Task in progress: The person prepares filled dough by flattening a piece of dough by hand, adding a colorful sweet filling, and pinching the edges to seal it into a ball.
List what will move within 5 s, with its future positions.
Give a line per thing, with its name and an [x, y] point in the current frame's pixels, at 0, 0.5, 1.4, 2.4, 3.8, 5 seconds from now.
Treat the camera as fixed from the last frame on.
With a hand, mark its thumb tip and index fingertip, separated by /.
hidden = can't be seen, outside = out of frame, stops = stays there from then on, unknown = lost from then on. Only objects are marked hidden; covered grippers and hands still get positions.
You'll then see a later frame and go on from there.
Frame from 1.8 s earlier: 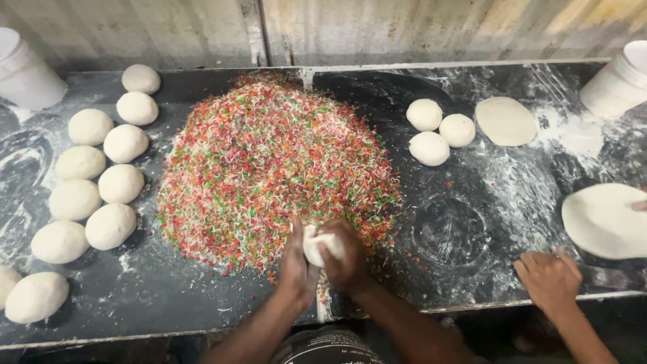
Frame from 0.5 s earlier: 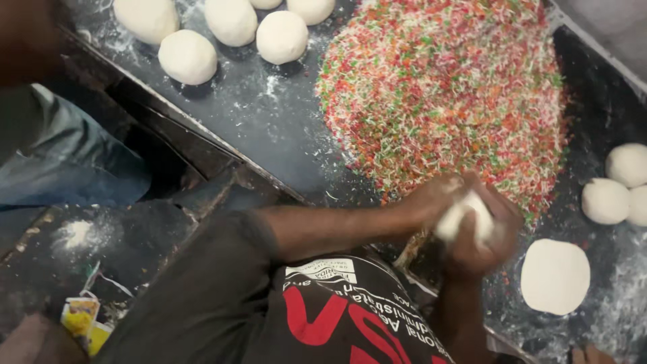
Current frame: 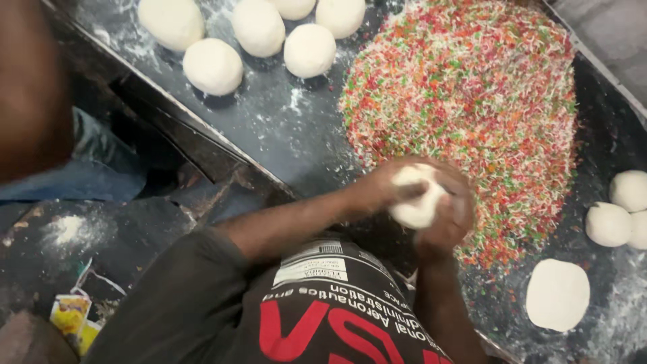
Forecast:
white filled dough ball: [417, 196] [318, 155] [376, 115] hidden [305, 83] [305, 83]
round piece of white dough: [557, 294] [557, 294] [557, 294] [527, 265] [348, 162] [464, 201]
left hand: [422, 179]/[425, 175] [325, 144]/[326, 135] [319, 190]/[319, 133] [338, 138]/[335, 135] [298, 133]/[332, 131] [437, 168]/[453, 177]
right hand: [425, 190]/[417, 167] [321, 153]/[323, 141] [375, 132]/[393, 96] [538, 273]/[566, 283] [420, 147]/[432, 107] [457, 191]/[462, 183]

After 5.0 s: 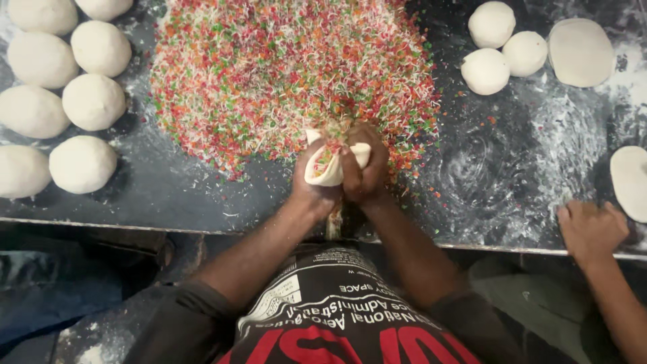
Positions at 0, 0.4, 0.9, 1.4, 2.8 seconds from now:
round piece of white dough: [332, 160] [336, 153] [344, 161] [353, 159] [204, 210]
left hand: [315, 136]/[336, 132] [314, 134]/[322, 131] [322, 130]/[346, 141] [348, 128]/[368, 133] [242, 189]/[228, 180]
right hand: [337, 148]/[340, 136] [339, 150]/[344, 125] [349, 147]/[353, 124] [369, 146]/[360, 122] [237, 196]/[235, 175]

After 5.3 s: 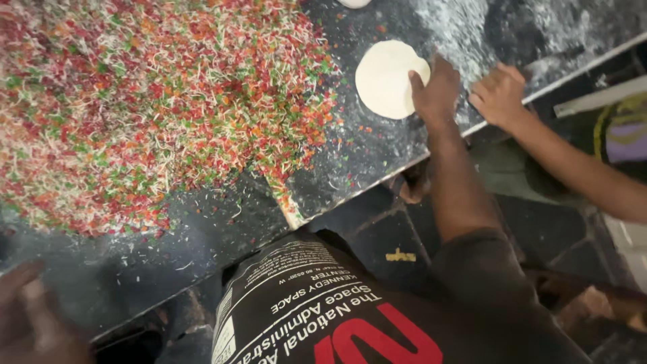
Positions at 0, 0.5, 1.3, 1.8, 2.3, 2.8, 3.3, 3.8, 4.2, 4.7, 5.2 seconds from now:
round piece of white dough: [391, 79] [292, 93] [148, 267] [183, 209] [192, 166] [240, 161] [215, 153] [247, 159] [246, 152] [264, 175] [211, 225]
right hand: [415, 70]/[435, 55] [288, 137]/[287, 124] [196, 125]/[141, 73] [219, 135]/[188, 112] [214, 175]/[187, 142] [236, 134]/[241, 127] [219, 164]/[218, 137] [242, 159]/[234, 137] [245, 142]/[232, 121] [246, 192]/[226, 152] [197, 228]/[177, 204]

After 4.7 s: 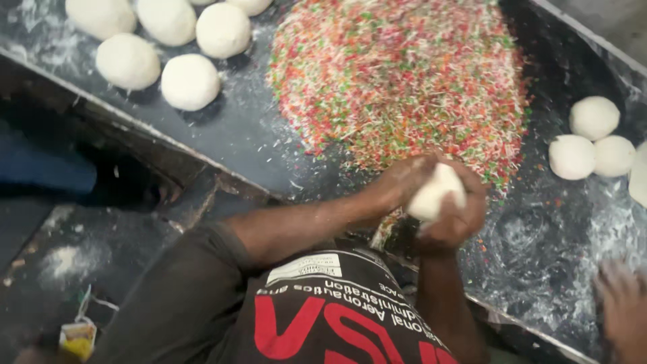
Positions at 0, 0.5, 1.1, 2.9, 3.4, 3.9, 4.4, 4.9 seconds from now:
round piece of white dough: [437, 192] [364, 183] [271, 154] hidden hidden [265, 65] stops
heap of colorful sweet filling: [399, 81] [399, 81] [399, 81] [399, 81] [457, 135] [394, 115] [411, 106] [432, 117]
left hand: [426, 161]/[435, 172] [375, 157]/[385, 157] [284, 144]/[280, 135] [286, 101]/[278, 85] [344, 146]/[335, 120] [273, 48]/[272, 33] [389, 89]/[381, 56] [350, 33]/[333, 20]
right hand: [430, 188]/[438, 158] [376, 175]/[372, 152] [280, 163]/[275, 153] [518, 273]/[515, 270] [430, 203]/[468, 181] [557, 240]/[556, 239] [530, 211]/[541, 210] [529, 230]/[548, 229]

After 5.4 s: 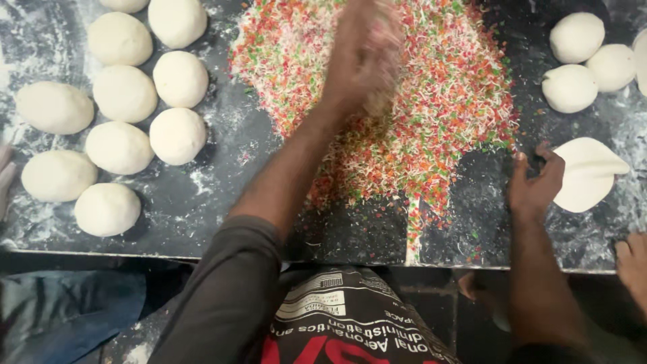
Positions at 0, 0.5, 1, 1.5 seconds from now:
left hand: [373, 42]/outside [251, 10]/[247, 6] [280, 7]/outside [364, 15]/outside
right hand: [521, 156]/[539, 151] [522, 165]/[538, 163] [515, 165]/[531, 164] [520, 170]/[536, 169]

